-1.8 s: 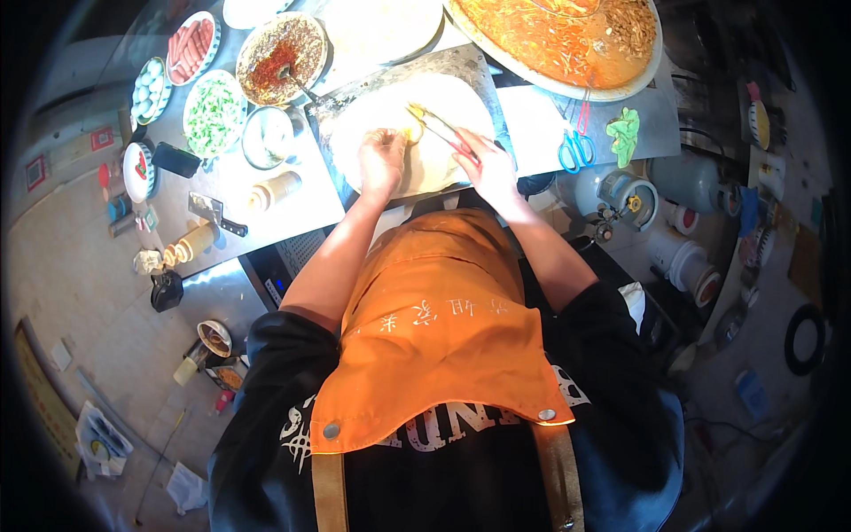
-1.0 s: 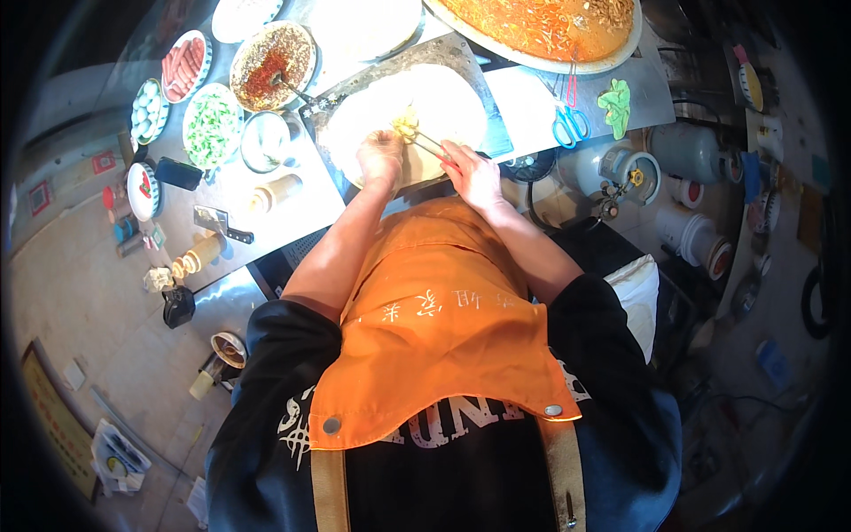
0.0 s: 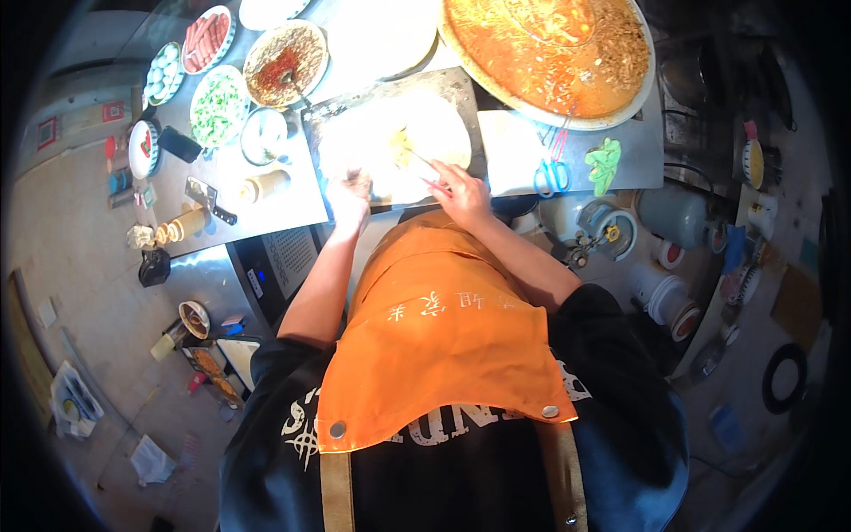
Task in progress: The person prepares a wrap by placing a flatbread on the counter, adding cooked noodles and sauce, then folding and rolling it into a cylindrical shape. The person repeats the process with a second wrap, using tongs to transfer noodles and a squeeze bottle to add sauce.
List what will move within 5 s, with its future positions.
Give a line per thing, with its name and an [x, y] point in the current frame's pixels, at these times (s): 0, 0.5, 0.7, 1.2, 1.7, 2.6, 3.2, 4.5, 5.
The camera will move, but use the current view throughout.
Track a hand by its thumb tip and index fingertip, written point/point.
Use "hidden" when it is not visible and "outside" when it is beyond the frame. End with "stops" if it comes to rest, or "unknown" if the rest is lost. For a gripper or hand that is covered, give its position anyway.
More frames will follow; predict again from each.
red-handled metal tongs: [425, 165] [548, 106] [607, 121] [622, 122] [622, 118] [493, 27] [559, 3] [565, 89] [576, 74]
wire strainer ladle: [565, 120] [577, 109] [582, 105] [583, 79] [580, 61] outside outside [479, 38] [470, 40]
portion of cooked noodles: hidden hidden hidden hidden hidden hidden outside [488, 26] [477, 27]
left hand: [367, 173]/[361, 170] [522, 156]/[516, 167] [573, 129]/[563, 141] [549, 95]/[544, 84] [521, 92]/[519, 91] [424, 33]/[422, 31] [430, 25]/[430, 24] [454, 82]/[465, 84] [449, 88]/[460, 88]
right hand: [433, 187]/[433, 162] [551, 145]/[563, 121] [602, 155]/[615, 137] [616, 153]/[627, 140] [615, 149]/[625, 136] [506, 45]/[510, 32] [583, 33]/[585, 12] [586, 95]/[592, 92] [601, 85]/[599, 77]

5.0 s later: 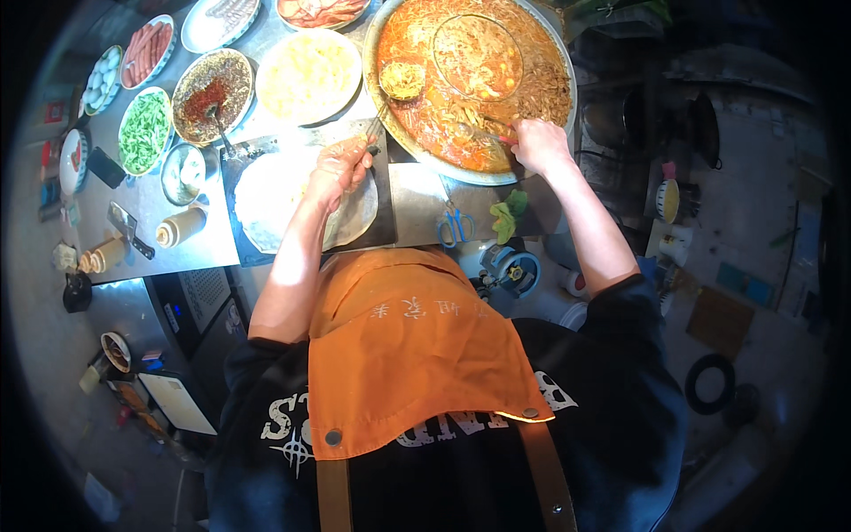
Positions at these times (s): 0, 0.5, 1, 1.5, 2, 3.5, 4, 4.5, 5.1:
red-handled metal tongs: [492, 130] [483, 115] [521, 120] [465, 116] [484, 145] [480, 111] [507, 123] [603, 101] [600, 101]
wire strainer ladle: [391, 97] [395, 110] [399, 113] [418, 123] [415, 116] [436, 114] [466, 101] [523, 48] [530, 62]
portion of cooked noodles: [402, 80] [406, 89] [409, 95] [430, 108] [429, 100] [449, 102] [479, 106] [555, 63] [558, 78]
left hand: [364, 142]/[374, 141] [375, 152]/[383, 151] [380, 151]/[386, 154] [395, 159]/[404, 162] [390, 153]/[400, 154] [410, 145]/[397, 153] [424, 94]/[420, 96] [431, 56]/[429, 51] [443, 75]/[438, 69]
right hand: [515, 142]/[515, 134] [497, 126]/[499, 117] [536, 142]/[533, 130] [488, 136]/[496, 123] [505, 150]/[509, 147] [503, 122]/[514, 122] [515, 130]/[522, 131] [625, 142]/[629, 122] [622, 139]/[627, 120]

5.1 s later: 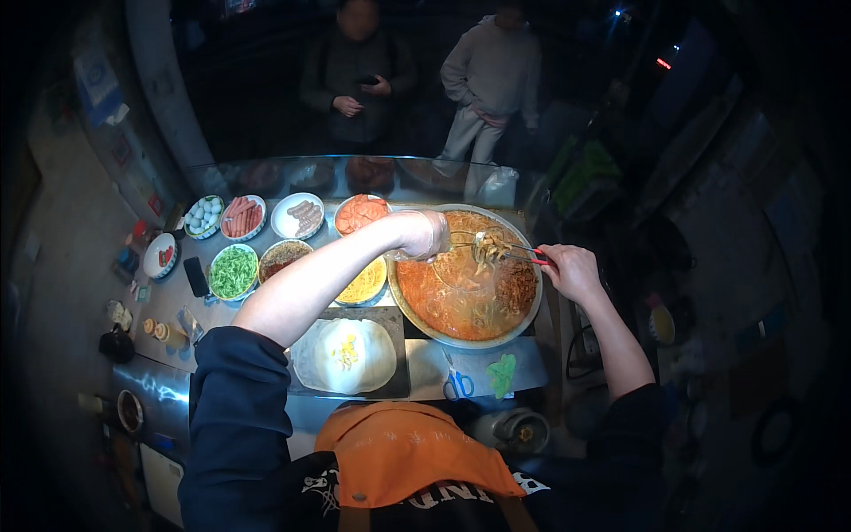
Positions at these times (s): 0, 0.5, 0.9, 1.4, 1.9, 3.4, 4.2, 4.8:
red-handled metal tongs: [521, 253] [508, 263] [487, 285] [459, 252] [376, 368] [385, 356] [351, 269] [376, 275]
wire strainer ladle: [472, 243] [464, 256] [449, 284] [358, 264] [330, 361] [337, 355] [359, 361] [359, 361]
portion of cooked noodles: [489, 247] [480, 257] [469, 281] [417, 247] [359, 358] [347, 351] stops
left hand: [427, 260]/[425, 258] [423, 276]/[424, 271] [428, 291]/[428, 291] [296, 281]/[309, 271] [300, 372]/[305, 365] [329, 375]/[332, 362] [353, 388]/[349, 370] [278, 381]/[283, 369]
right hand: [544, 270]/[543, 256] [529, 277]/[528, 264] [506, 297]/[507, 284] [487, 271]/[480, 242] [384, 382]/[390, 371] [405, 375]/[409, 357] [348, 267]/[351, 255] [382, 293]/[389, 291]

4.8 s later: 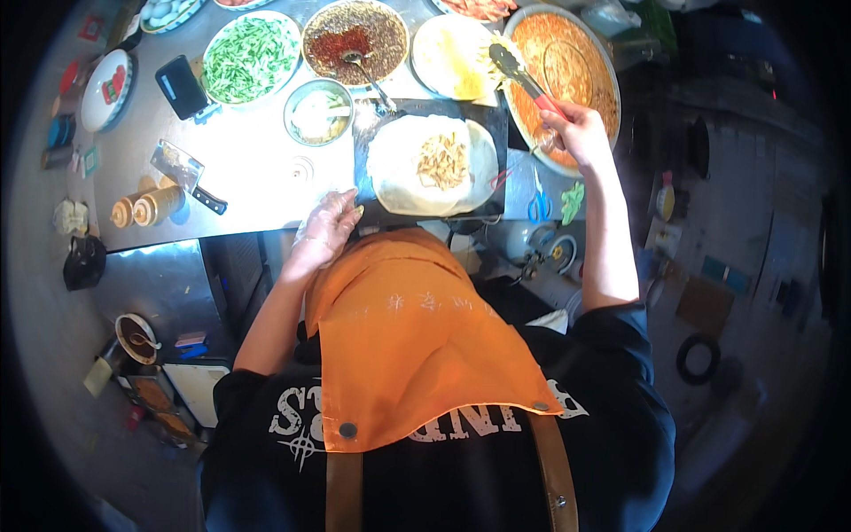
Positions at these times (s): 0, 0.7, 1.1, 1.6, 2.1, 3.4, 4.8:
red-handled metal tongs: [528, 85] [478, 192] [261, 71] [269, 57] [295, 45] [495, 132] [477, 75]
left hand: [353, 215]/[357, 195] [316, 232]/[313, 220] [290, 253]/[285, 241] [285, 269]/[278, 259] [311, 257]/[307, 247] [308, 281]/[301, 275] [251, 344]/[248, 337]
right hand: [541, 116]/[539, 111] [487, 220]/[500, 202] [284, 78]/[312, 68] [295, 61]/[310, 52] [327, 52]/[340, 41] [489, 139]/[497, 120] [132, 203]/[128, 176]

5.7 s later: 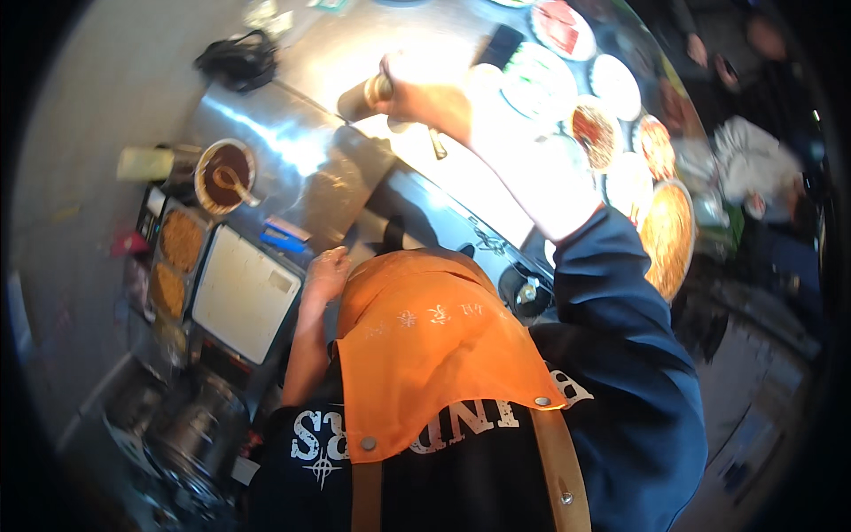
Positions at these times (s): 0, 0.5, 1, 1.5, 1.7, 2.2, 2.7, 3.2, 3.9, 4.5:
squeeze bottle of brown sauce: [366, 97] [531, 192] [504, 190] [638, 267] [657, 282] [664, 313] [671, 294] [671, 281] [598, 252] [525, 185]
left hand: [347, 259]/[343, 248] [382, 221]/[383, 212] [369, 241]/[367, 232] [396, 231]/[393, 221] [430, 234]/[429, 221] [468, 258]/[463, 245] [477, 263]/[470, 248] [468, 271]/[461, 256] [445, 252]/[440, 240] [427, 239]/[421, 229]
right hand: [373, 101]/[380, 66] [519, 197]/[531, 183] [514, 176]/[492, 176] [633, 260]/[642, 258] [641, 270]/[663, 279] [647, 301]/[664, 302] [653, 279]/[671, 277] [651, 266]/[667, 258] [608, 243]/[591, 233] [585, 221]/[596, 212]

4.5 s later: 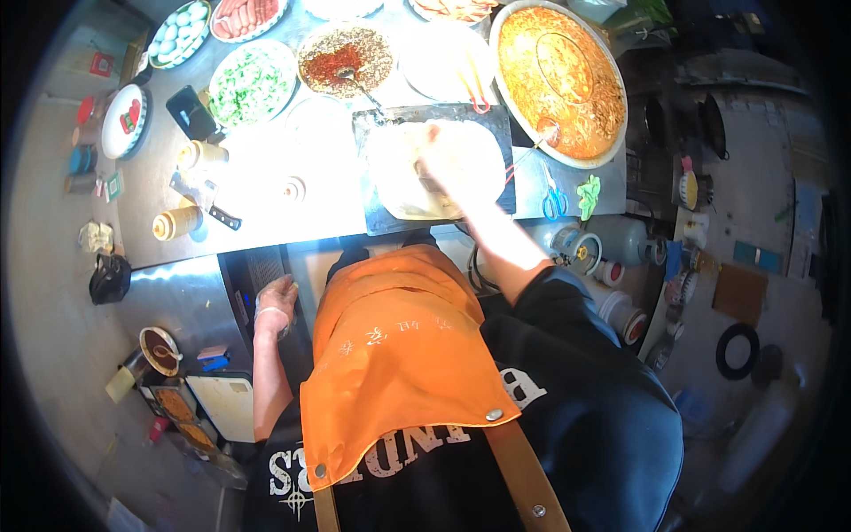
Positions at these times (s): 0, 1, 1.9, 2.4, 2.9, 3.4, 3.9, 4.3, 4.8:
red-handled metal tongs: [473, 82] [493, 165] [470, 197] [469, 206] [478, 171] [480, 181] [491, 171] [478, 206] [479, 201]
left hand: [295, 286]/[289, 278] [521, 199]/[519, 195] [402, 171]/[401, 165] [408, 167]/[406, 161] [427, 149]/[427, 140] [410, 166]/[403, 156] [417, 154]/[417, 145] [424, 188]/[421, 175] [410, 177]/[409, 168]
right hand: [413, 146]/[424, 124] [510, 191]/[511, 169] [466, 221]/[475, 204] [474, 230]/[483, 213] [484, 189]/[488, 171] [496, 196]/[492, 172] [493, 191]/[497, 173] [492, 228]/[501, 205] [492, 225]/[499, 198]

